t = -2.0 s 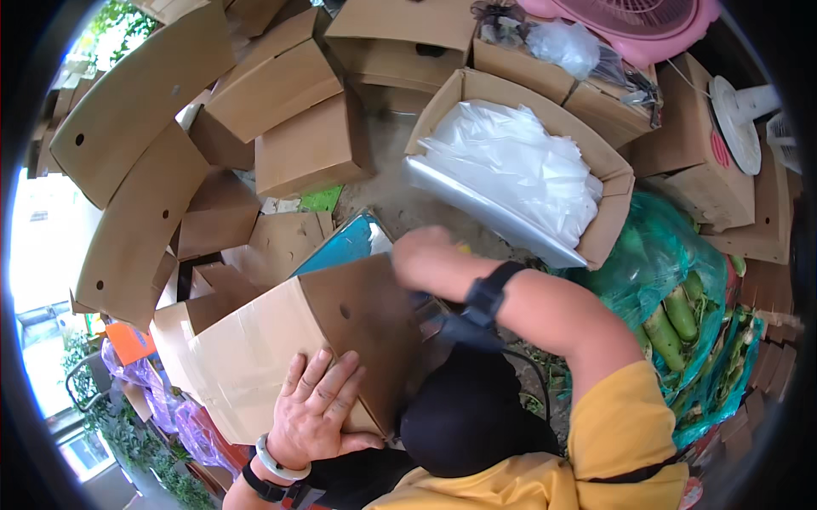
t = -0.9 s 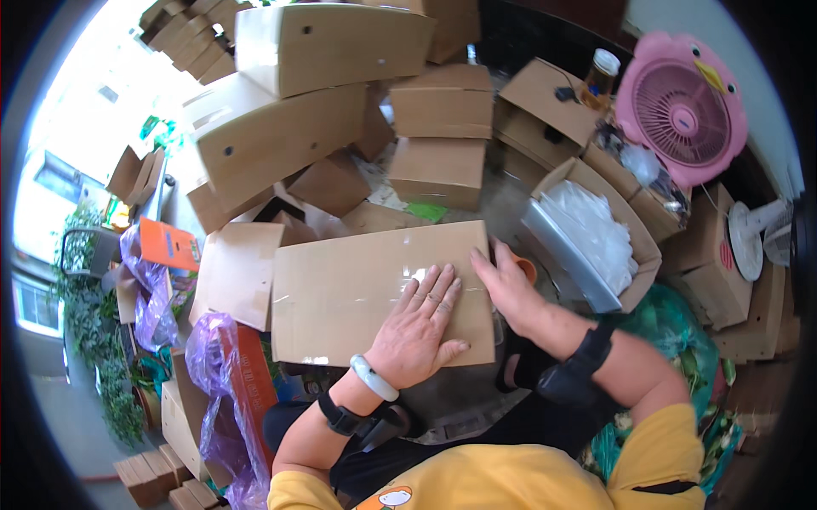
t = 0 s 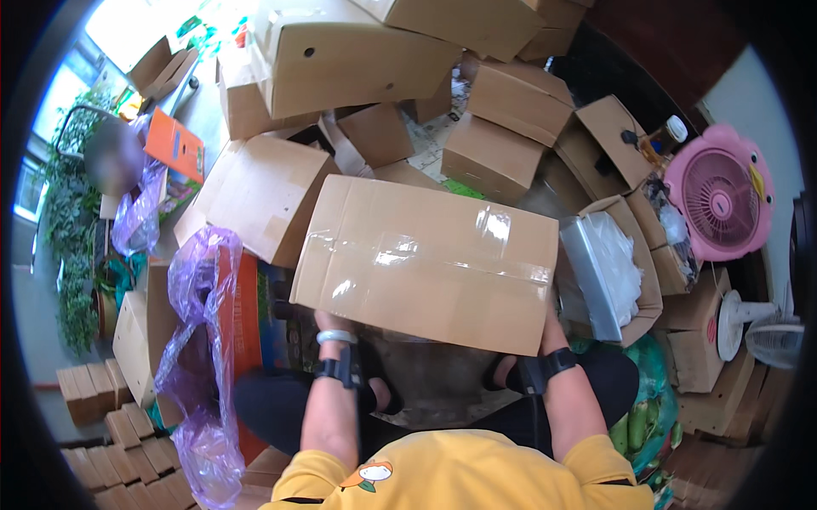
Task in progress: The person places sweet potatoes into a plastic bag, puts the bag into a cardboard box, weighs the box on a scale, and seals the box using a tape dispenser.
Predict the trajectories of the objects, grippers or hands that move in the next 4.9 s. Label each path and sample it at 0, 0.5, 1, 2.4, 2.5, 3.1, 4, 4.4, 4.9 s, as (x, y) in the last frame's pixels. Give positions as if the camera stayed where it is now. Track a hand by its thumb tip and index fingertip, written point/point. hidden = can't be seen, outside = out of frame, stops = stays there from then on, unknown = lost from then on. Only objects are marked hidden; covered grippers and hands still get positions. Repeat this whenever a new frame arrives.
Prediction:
sealed cardboard box: (428, 264) (430, 255) (457, 242) (473, 242) (475, 243) (475, 245) (136, 411) hidden outside
left hand: (313, 290)/(327, 278) (317, 244)/(345, 223) (392, 287)/(399, 262) (368, 204)/(380, 216) (372, 202)/(382, 214) (381, 229)/(390, 234) (106, 447)/(106, 426) unknown
right hand: (532, 260)/(512, 260) (557, 275)/(554, 272) (528, 158)/(503, 164) (595, 278)/(567, 285) (600, 277)/(571, 283) (595, 264)/(584, 266) (557, 261)/(464, 168) unknown

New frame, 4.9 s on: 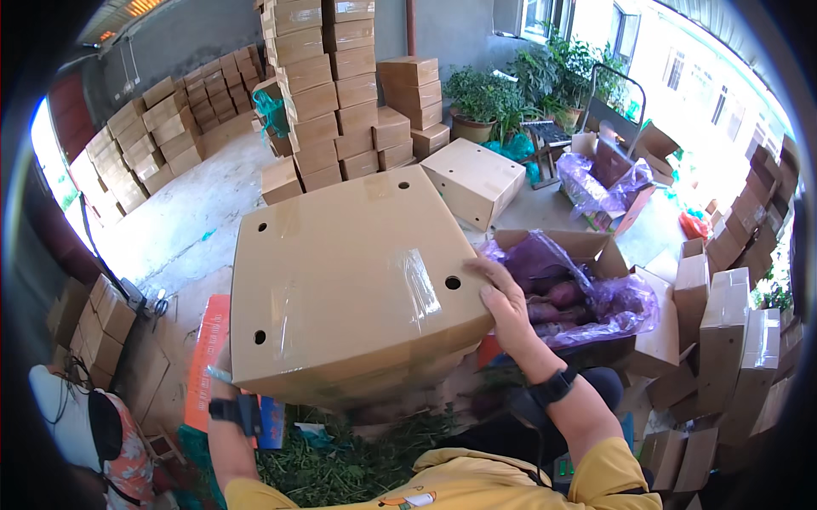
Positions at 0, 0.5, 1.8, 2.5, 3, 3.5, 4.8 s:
sealed cardboard box: (357, 283) (348, 297) (404, 301) (439, 293) (557, 359) stops
left hand: (231, 327)/(249, 313) (245, 366)/(256, 344) (378, 368)/(350, 324) (327, 351)/(305, 313) (496, 402)/(514, 370) (576, 372)/(589, 354) (660, 434)/(667, 428)
right hand: (483, 292)/(469, 265) (480, 286)/(473, 256) (463, 299)/(464, 267) (459, 297)/(461, 267) (548, 371)/(541, 357) (670, 460)/(669, 456) (767, 367)/(761, 372)

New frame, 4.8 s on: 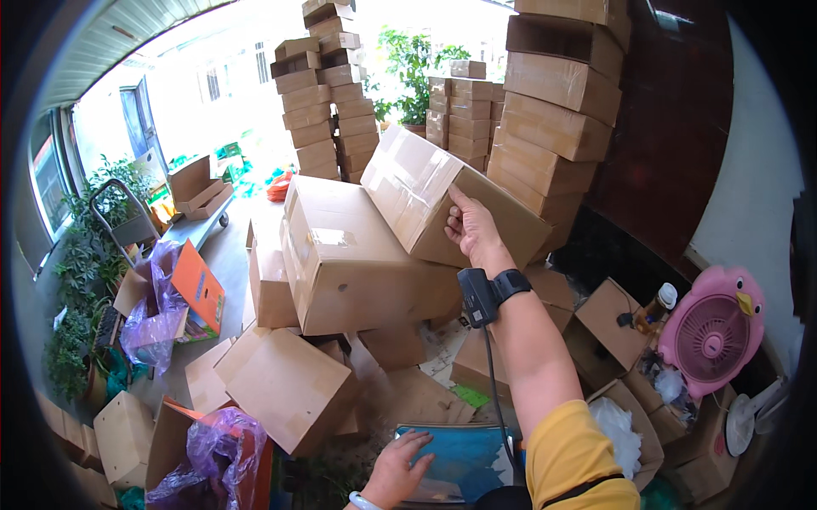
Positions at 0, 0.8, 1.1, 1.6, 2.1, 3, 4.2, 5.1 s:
open cardboard box: (449, 198) (514, 333) (488, 366) (455, 369) (432, 379) (424, 417) (481, 447) (473, 449)
translucent plastic bag: hidden hidden hidden hidden hidden hidden (600, 436) (588, 503)
left hand: (431, 459)/(431, 439) (251, 416)/(301, 394) (297, 435)/(345, 419) (327, 478)/(345, 466) (353, 478)/(362, 468) (295, 500)/(288, 478) outside/(429, 496) (609, 490)/(609, 484)
right hand: (450, 186)/(451, 200) (601, 509)/(610, 486) (597, 495)/(589, 481) (593, 452)/(587, 446) (565, 460)/(559, 456) (522, 480)/(515, 474) (625, 431)/(627, 426) (615, 483)/(614, 469)

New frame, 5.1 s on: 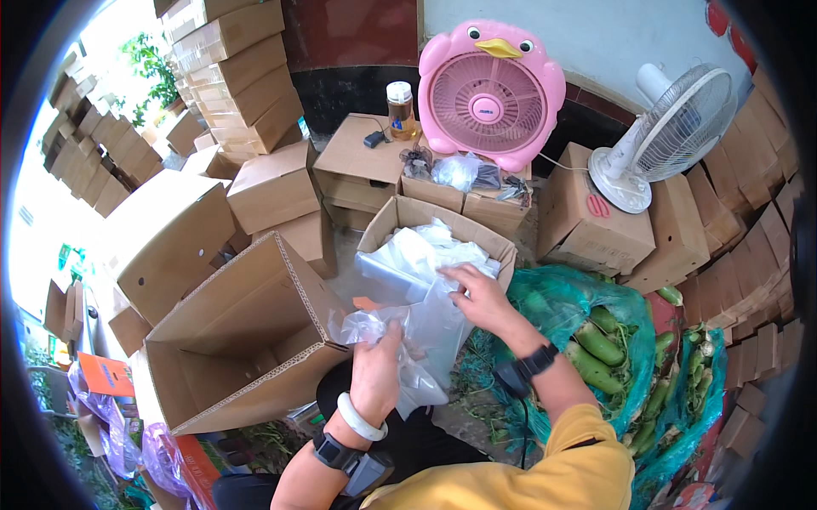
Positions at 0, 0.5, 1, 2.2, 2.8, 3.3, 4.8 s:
translucent plastic bag: (408, 342) (359, 344) (285, 456) (221, 499) (227, 493) (202, 486) (80, 349)
left hand: (399, 322)/(406, 313) (375, 369)/(376, 349) (250, 472)/(232, 430) (192, 504)/(186, 483) (275, 489)/(262, 483) outside (103, 480)/(78, 448)
right hand: (446, 303)/(431, 289) (474, 260)/(473, 257) (417, 400)/(417, 432) (279, 484)/(273, 484) (245, 485)/(257, 479) (210, 400)/(223, 399) (258, 263)/(237, 245)

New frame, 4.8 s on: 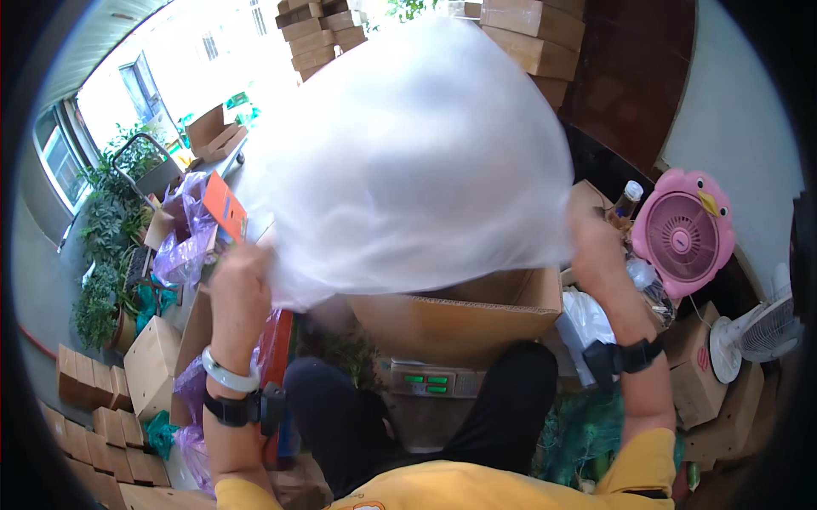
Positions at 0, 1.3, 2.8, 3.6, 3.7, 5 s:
open cardboard box: (460, 312) (460, 312) (460, 312) (393, 302) (386, 306) (436, 284)
translucent plastic bag: (415, 166) (455, 285) (428, 271) (419, 279) stops
large purple root vegetable: hidden hidden hidden (228, 362) (231, 365) (202, 372)
left hand: (220, 262)/(233, 215) (401, 232)/(406, 234) (433, 295)/(421, 267) (229, 363)/(232, 371) (226, 374)/(229, 384) (168, 340)/(169, 346)
right hand: (576, 240)/(575, 222) (459, 296)/(453, 294) (462, 330)/(451, 321) (414, 312)/(393, 302) (406, 321)/(384, 313) (272, 368)/(261, 352)

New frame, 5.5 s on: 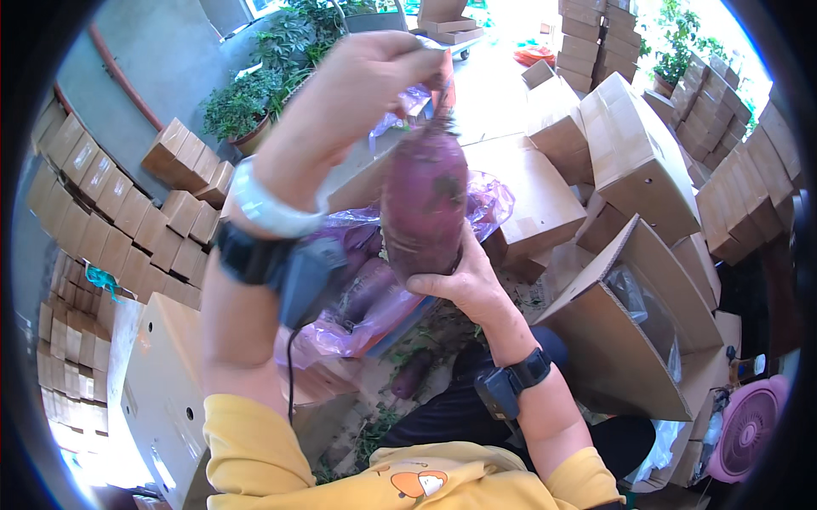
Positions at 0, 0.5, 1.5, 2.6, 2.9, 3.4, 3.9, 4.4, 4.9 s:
large purple root vegetable: (424, 204) (546, 222) (543, 246) (544, 253) (536, 254) (529, 270) (513, 272) (518, 279) (528, 271)
dirty brown rag: hidden hidden hidden hidden hidden (486, 285) (490, 251) (481, 255) (490, 253)
left hand: (450, 56)/(453, 75) (501, 296)/(492, 258) (509, 308)/(501, 303) (503, 323)/(505, 309) (448, 326)/(441, 318) (477, 291)/(479, 274) (503, 260)/(488, 235) (478, 248)/(480, 239) (491, 253)/(490, 239)
right hand: (407, 286)/(425, 208) (522, 263)/(535, 227) (549, 259)/(529, 243) (532, 278)/(540, 258) (527, 279)/(534, 259) (517, 300)/(535, 278) (505, 316)/(542, 278) (514, 305)/(524, 287) (551, 280)/(518, 280)

